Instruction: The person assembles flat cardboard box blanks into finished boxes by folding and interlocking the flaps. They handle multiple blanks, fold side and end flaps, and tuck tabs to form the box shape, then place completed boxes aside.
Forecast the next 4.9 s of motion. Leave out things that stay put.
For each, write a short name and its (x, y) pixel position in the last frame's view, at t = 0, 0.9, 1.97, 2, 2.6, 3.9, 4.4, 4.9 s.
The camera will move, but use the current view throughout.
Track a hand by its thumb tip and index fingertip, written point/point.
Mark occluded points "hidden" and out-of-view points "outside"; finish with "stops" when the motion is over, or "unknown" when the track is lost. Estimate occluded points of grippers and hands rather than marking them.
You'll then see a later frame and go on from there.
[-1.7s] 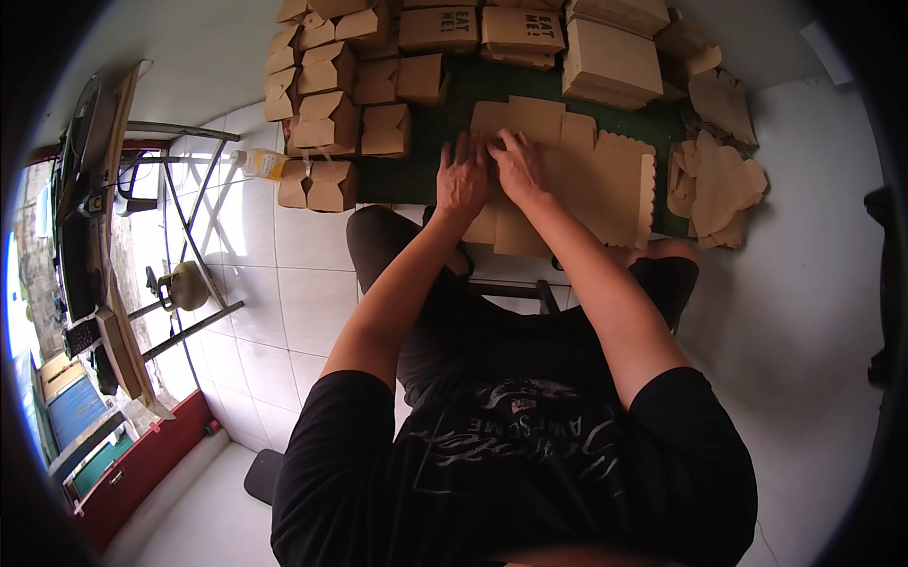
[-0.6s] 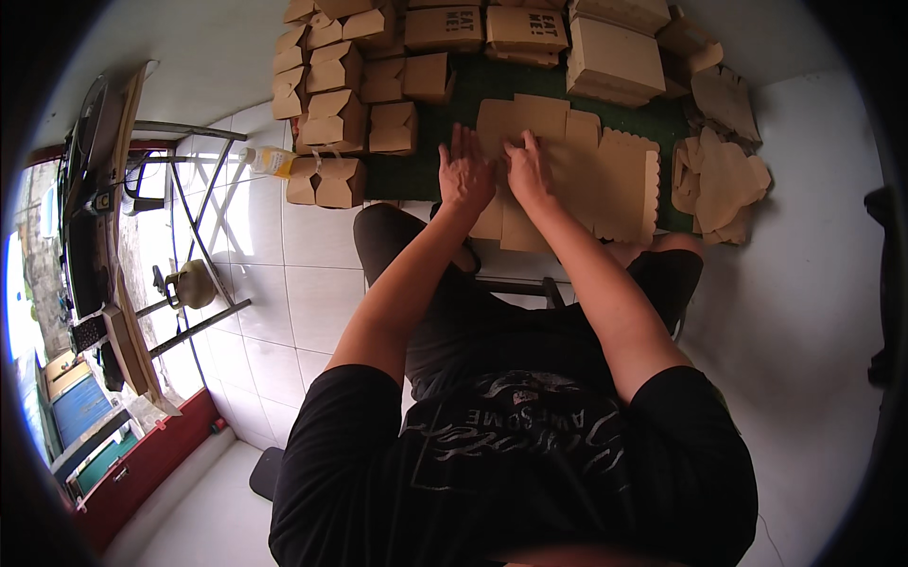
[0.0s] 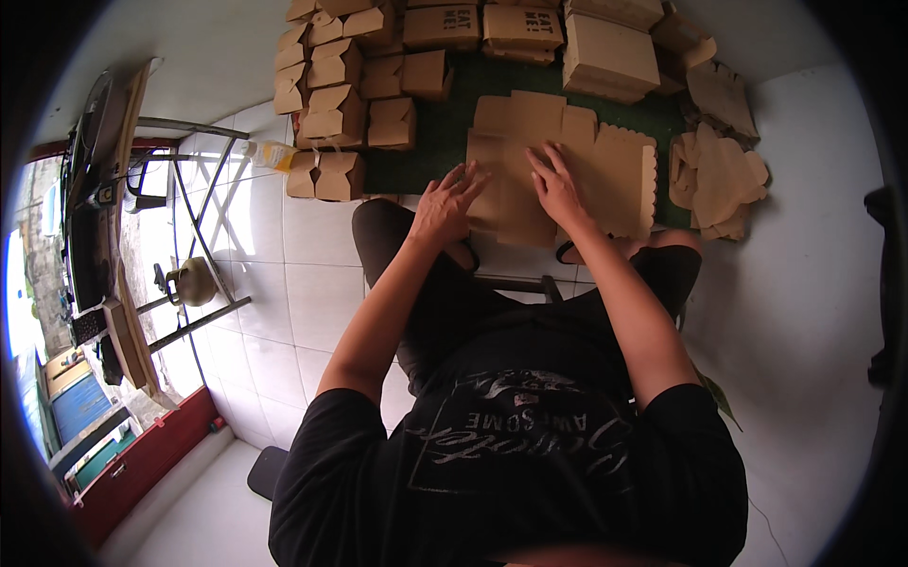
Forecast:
left hand: (460, 213)/(487, 175) (481, 199)/(482, 189) (480, 189)/(475, 164) (479, 189)/(475, 164) (473, 191)/(479, 163) (477, 193)/(479, 166) (508, 165)/(505, 137) (503, 161)/(500, 131)
right hand: (534, 173)/(526, 149) (509, 205)/(503, 186) (501, 194)/(504, 157) (502, 194)/(505, 156) (504, 193)/(503, 157) (543, 129)/(537, 91) (544, 128)/(534, 118) (542, 159)/(532, 139)

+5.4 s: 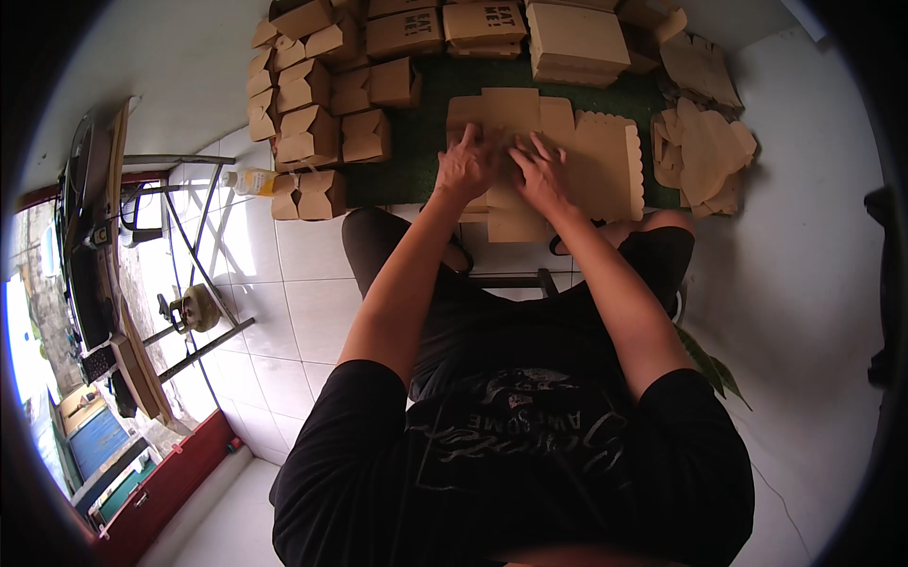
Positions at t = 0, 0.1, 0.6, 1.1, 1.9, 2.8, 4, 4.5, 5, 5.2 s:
left hand: (492, 157)/(500, 130) (497, 158)/(502, 130) (494, 163)/(497, 134) (496, 164)/(488, 135) (497, 164)/(486, 134) (482, 207)/(490, 181) (496, 199)/(481, 171) (496, 199)/(502, 178) (496, 190)/(501, 165) (493, 181)/(496, 156)
right hand: (520, 170)/(510, 149) (519, 165)/(510, 145) (520, 154)/(519, 133) (522, 156)/(525, 131) (503, 160)/(501, 139) (525, 242)/(508, 198) (531, 201)/(545, 187) (536, 199)/(536, 180) (540, 192)/(525, 177) (536, 201)/(522, 190)

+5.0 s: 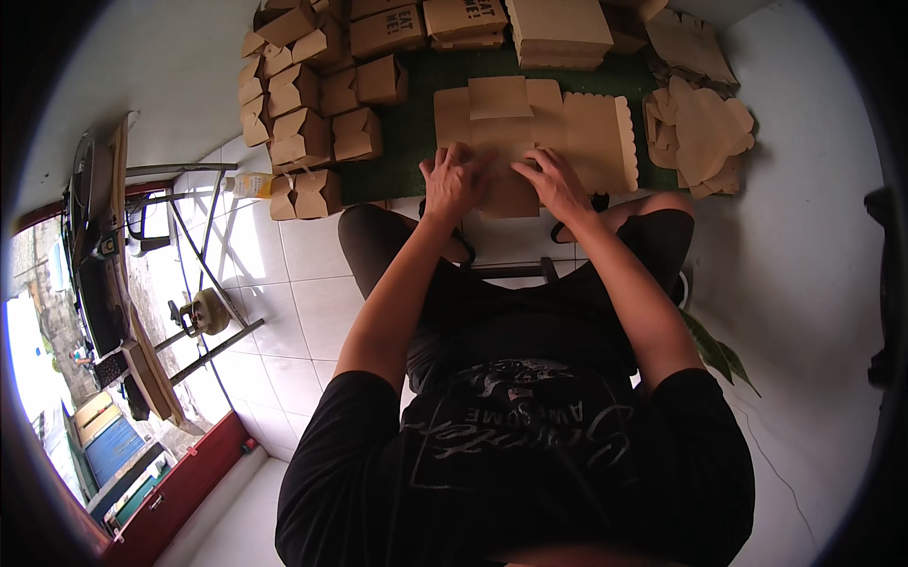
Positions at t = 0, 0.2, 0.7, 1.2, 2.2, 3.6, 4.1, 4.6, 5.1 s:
brown cardboard box blank with scalloped edge: (539, 146) (539, 146) (538, 146) (539, 144) (540, 145) (543, 162) (545, 164) (547, 174) (539, 176)
left hand: (489, 179)/(492, 154) (486, 171)/(487, 146) (496, 188)/(501, 169) (506, 200)/(492, 176) (476, 169)/(472, 156) (520, 219)/(527, 213) (517, 226)/(526, 219) (501, 224)/(510, 219) (516, 205)/(511, 189)
right hand: (534, 179)/(517, 165) (530, 188)/(516, 179) (530, 191)/(526, 178) (548, 186)/(534, 169) (553, 182)/(547, 174) (587, 170)/(586, 175) (619, 151)/(642, 152) (605, 119)/(623, 105) (599, 123)/(606, 106)

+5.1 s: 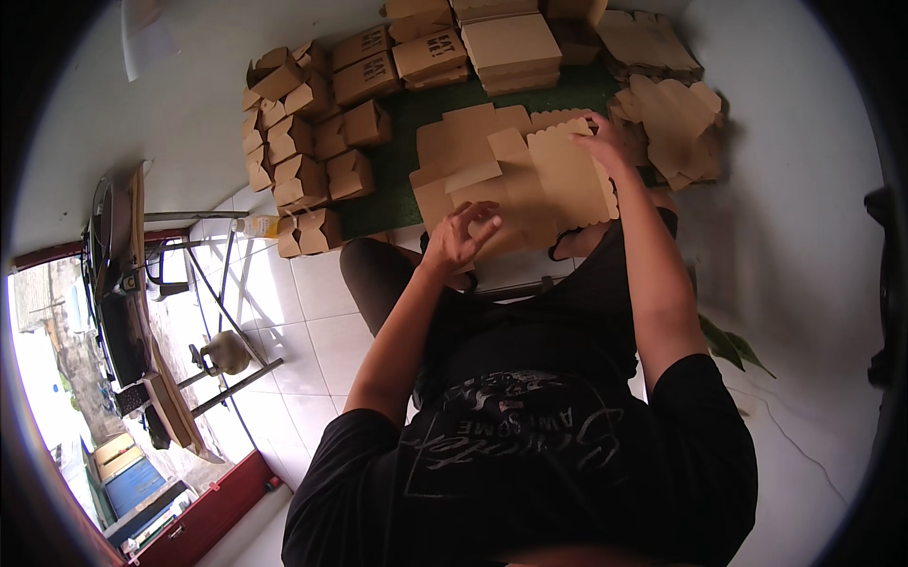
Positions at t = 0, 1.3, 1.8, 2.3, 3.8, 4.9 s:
brown cardboard box blank with scalloped edge: (522, 196) (515, 181) (510, 189) (496, 203) (479, 188) (480, 190)
left hand: (496, 223)/(492, 210) (479, 183)/(456, 124) (476, 165)/(476, 150) (467, 163)/(463, 153) (504, 139)/(498, 121) (507, 151)/(514, 147)
right hand: (570, 136)/(576, 118) (555, 115)/(558, 100) (550, 112)/(553, 99) (515, 153)/(507, 130) (548, 134)/(547, 135) (549, 150)/(541, 140)

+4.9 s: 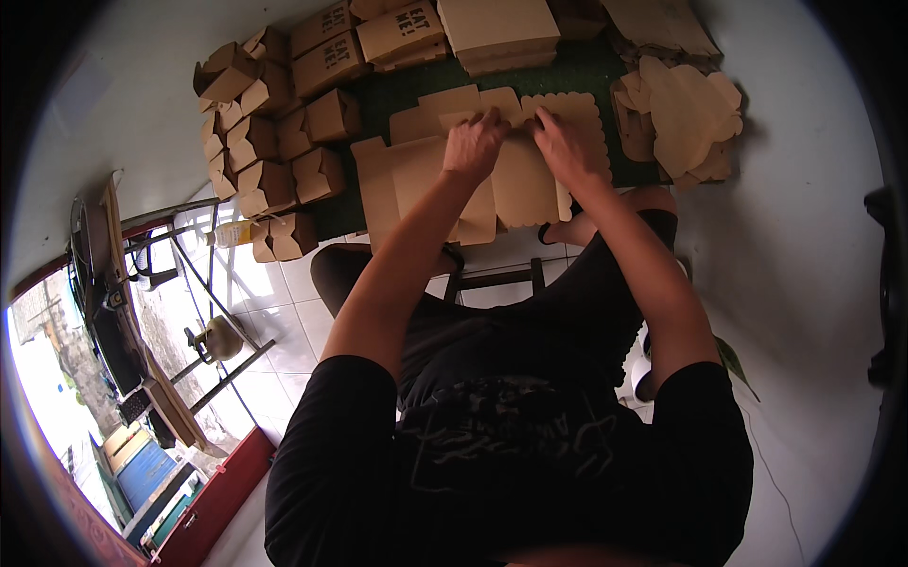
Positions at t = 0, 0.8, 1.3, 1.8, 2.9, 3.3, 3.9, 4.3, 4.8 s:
left hand: (493, 137)/(501, 133) (491, 134)/(499, 124) (490, 144)/(502, 137) (500, 164)/(506, 133) (507, 157)/(506, 128) (495, 203)/(495, 181) (509, 221)/(510, 190) (511, 215)/(513, 192) (505, 202)/(506, 197)
right hand: (542, 136)/(533, 124) (552, 133)/(550, 114) (550, 149)/(530, 133) (533, 155)/(528, 138) (554, 149)/(544, 120) (544, 228)/(528, 188) (536, 216)/(531, 199) (547, 212)/(543, 204) (550, 196)/(546, 186)

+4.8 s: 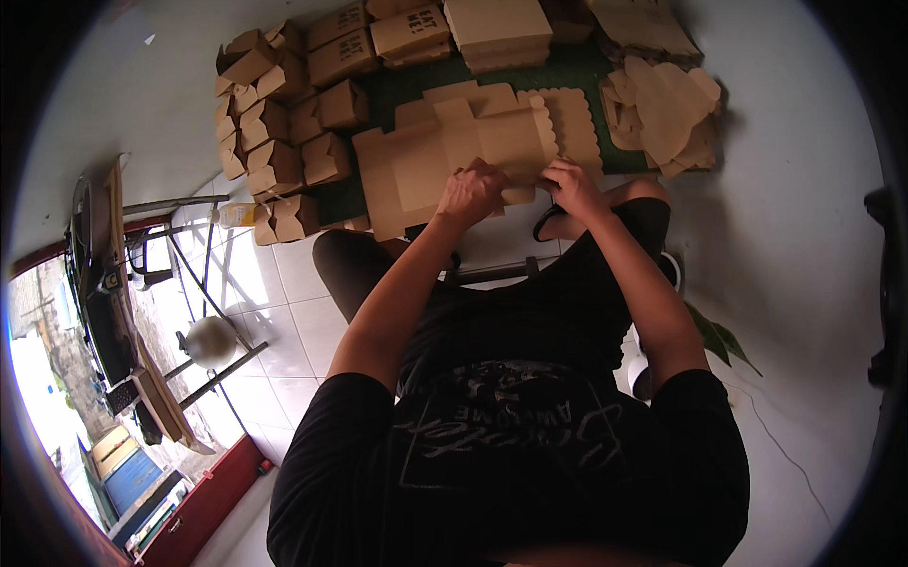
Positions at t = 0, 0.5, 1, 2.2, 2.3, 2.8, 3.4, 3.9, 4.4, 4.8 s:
left hand: (502, 189)/(503, 186) (506, 186)/(500, 179) (506, 184)/(498, 169) (504, 181)/(505, 174) (502, 183)/(503, 176) (501, 185)/(501, 177) (523, 187)/(522, 175) (521, 202)/(530, 138) (505, 144)/(510, 116) (506, 135)/(522, 105)
right hand: (544, 185)/(541, 176) (543, 179)/(540, 171) (545, 173)/(545, 159) (550, 197)/(541, 187) (549, 197)/(537, 187) (565, 191)/(548, 182) (552, 144)/(557, 133) (545, 146)/(550, 132) (541, 116)/(543, 98) (549, 115)/(536, 95)

